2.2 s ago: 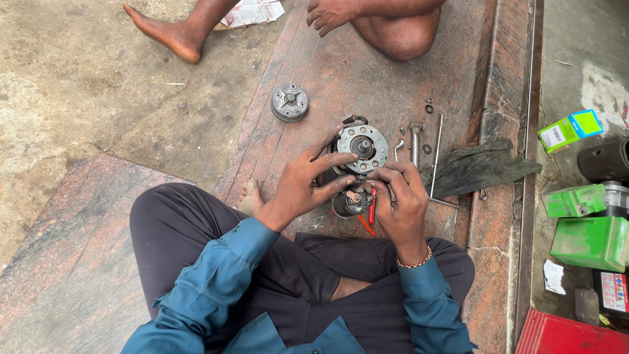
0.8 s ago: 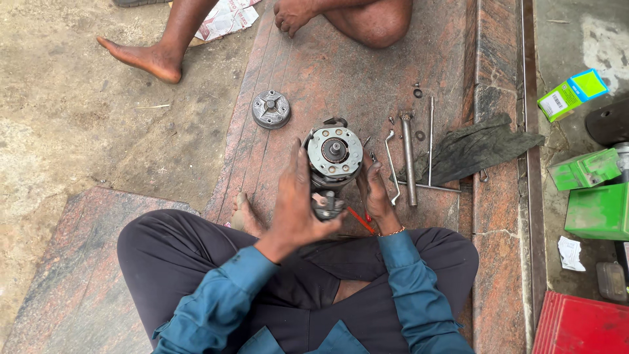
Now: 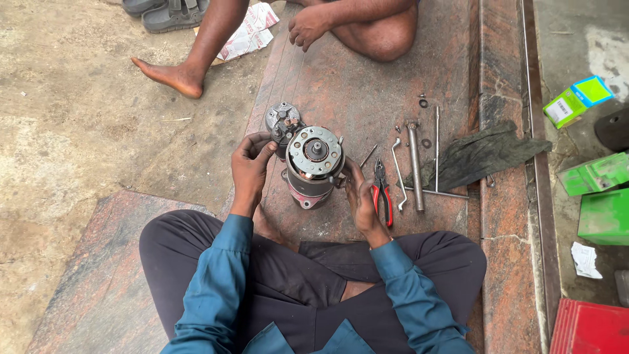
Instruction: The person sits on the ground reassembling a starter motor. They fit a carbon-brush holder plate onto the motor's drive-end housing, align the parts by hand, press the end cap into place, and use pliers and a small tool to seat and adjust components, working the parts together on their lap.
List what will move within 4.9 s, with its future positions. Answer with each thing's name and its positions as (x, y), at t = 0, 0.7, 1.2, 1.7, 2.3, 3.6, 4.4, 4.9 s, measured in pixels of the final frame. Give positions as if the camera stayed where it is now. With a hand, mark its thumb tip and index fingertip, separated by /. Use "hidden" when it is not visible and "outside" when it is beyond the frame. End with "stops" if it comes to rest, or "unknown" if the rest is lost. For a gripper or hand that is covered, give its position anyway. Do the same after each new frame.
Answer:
left hand: (281, 138)/(275, 125) (345, 191)/(315, 124) (338, 184)/(316, 123) (337, 187)/(320, 125) (320, 179)/(303, 129) (331, 193)/(288, 144) (325, 192)/(293, 145) (333, 189)/(286, 150)
right hand: (372, 175)/(338, 152) (353, 194)/(357, 163) (338, 175)/(338, 137) (337, 169)/(338, 138) (354, 195)/(347, 191) (358, 229)/(355, 223) (351, 190)/(348, 178) (375, 200)/(372, 179)

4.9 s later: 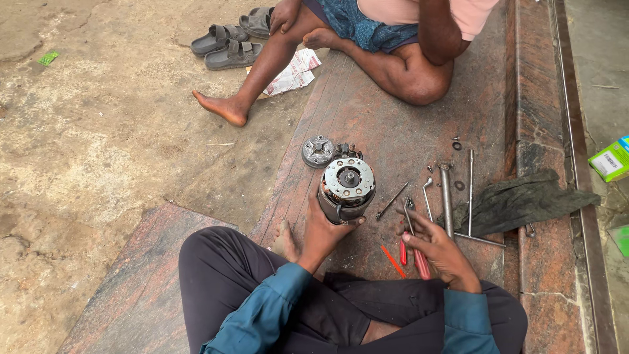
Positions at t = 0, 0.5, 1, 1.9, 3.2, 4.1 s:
red-handled screwdriver: (417, 248) (413, 235) (384, 221) (374, 231) (364, 219) (360, 219)
left hand: (362, 222)/(320, 180) (362, 220)/(320, 174) (352, 229)/(328, 167) (367, 174)/(376, 161) (363, 171)/(375, 158) (360, 172)/(373, 159)
right hand: (403, 238)/(402, 216) (410, 227)/(403, 203) (394, 234)/(382, 213) (383, 238)/(370, 224) (358, 225)/(362, 222) (368, 202)/(361, 225)

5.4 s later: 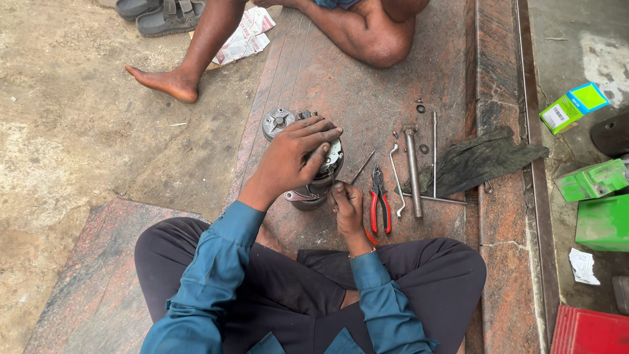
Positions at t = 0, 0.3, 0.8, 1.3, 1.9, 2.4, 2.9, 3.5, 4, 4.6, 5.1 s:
starter motor: (314, 184) (316, 185) (312, 179) (312, 172) stops
silver brush holder plate: (325, 151) (323, 148) (310, 147) stops
left hand: (324, 150)/(337, 132) (321, 149)/(329, 126) (295, 201)/(308, 187) (323, 188)/(307, 191) (330, 184)/(313, 190) (327, 186)/(317, 177) (323, 188)/(317, 176) (323, 187)/(315, 177) stops
right hand: (336, 175)/(333, 197) (337, 172)/(336, 196) (335, 172)/(334, 197) (334, 173)/(335, 197) (333, 177)/(329, 200) (332, 181)/(322, 199) (331, 182)/(322, 204) (330, 187)/(317, 201) (330, 186)/(328, 201) (326, 190)/(327, 204) (330, 191)/(331, 202)

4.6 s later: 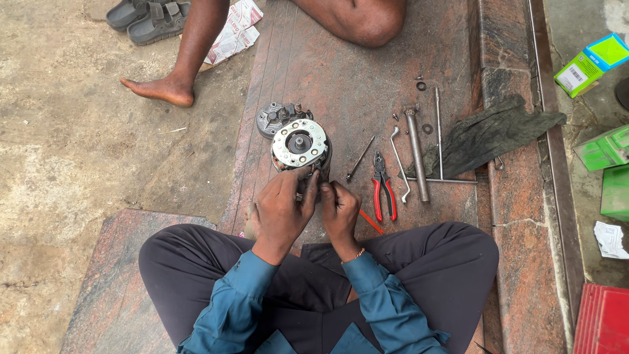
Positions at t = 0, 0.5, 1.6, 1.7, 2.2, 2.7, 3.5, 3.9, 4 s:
silver brush holder plate: (299, 143) (299, 142) (298, 143) (299, 143) (300, 142) (301, 141) (310, 141) stops
red-handled screwdriver: hidden hidden (339, 179) (340, 178) (361, 192) (373, 190) (349, 235) stops
left hand: (316, 179)/(307, 172) (317, 176)/(308, 175) (321, 182)/(309, 169) (323, 183)/(310, 167) (346, 200)/(310, 164) (305, 178)/(272, 134) (317, 173)/(290, 119) (315, 175)/(306, 135) (313, 175)/(305, 135)
right hand: (324, 182)/(327, 197) (328, 183)/(331, 194) (328, 174)/(344, 183) (329, 176)/(345, 183) (353, 191)/(366, 193) (365, 196)/(377, 194) (347, 167)/(353, 131) (325, 159)/(329, 134) (323, 162)/(330, 135)

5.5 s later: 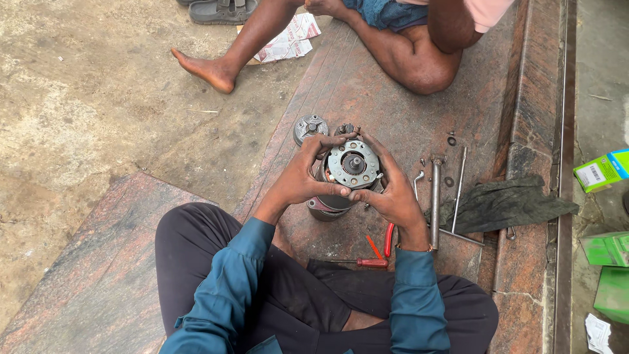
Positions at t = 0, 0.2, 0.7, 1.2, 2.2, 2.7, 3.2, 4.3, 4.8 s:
left hand: (346, 196)/(341, 142) (345, 196)/(342, 140) (338, 190)/(348, 138) (330, 184)/(348, 133) (327, 138)/(333, 135) (323, 133)/(330, 126) (314, 136)/(326, 118) (336, 204)/(346, 134) (337, 206)/(350, 141)
right hand: (351, 201)/(366, 135) (349, 201)/(367, 135) (351, 195)/(383, 137) (342, 198)/(396, 140) (317, 207)/(365, 172) (328, 210)/(363, 175) (358, 206)/(385, 173) (344, 198)/(380, 150) (343, 200)/(373, 155)

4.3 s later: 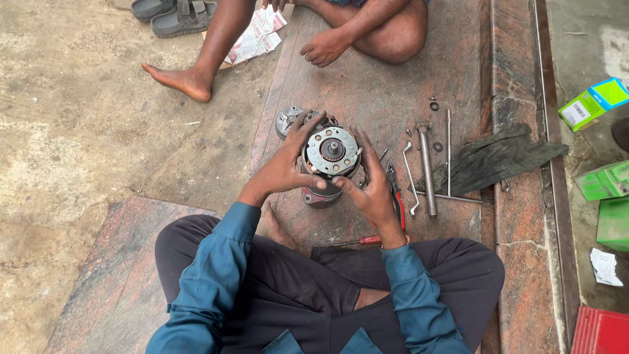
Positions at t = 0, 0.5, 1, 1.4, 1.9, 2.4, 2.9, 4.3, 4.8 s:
starter motor: (325, 177) (325, 178) (322, 174) (310, 168) (304, 183) (311, 185) (315, 188) (321, 186) (328, 186)
silver brush holder plate: (332, 150) (332, 153) (323, 151) (305, 150) (303, 167) (315, 169) (321, 176) (328, 172) (337, 170)
white paper scrap: (605, 267) (605, 267) (605, 267) (605, 267) (601, 255) (401, 201) (370, 202) stops
small green cardboard piece: hidden hidden hidden hidden hidden hidden hidden (380, 190) (404, 180)
left hand: (327, 190)/(324, 119) (327, 191)/(328, 125) (295, 119)/(310, 94) (249, 133)/(268, 131) (249, 157)/(262, 157) (247, 147)/(276, 154) (256, 150)/(284, 160) (266, 151)/(287, 158) (273, 150)/(292, 159)
right hand: (332, 182)/(359, 128) (332, 184)/(353, 134) (309, 193)/(348, 143) (369, 167)/(387, 142) (606, 242)/outside (394, 193)/(392, 177) (363, 195)/(364, 188) (386, 180)/(378, 187) (414, 178)/(409, 172)

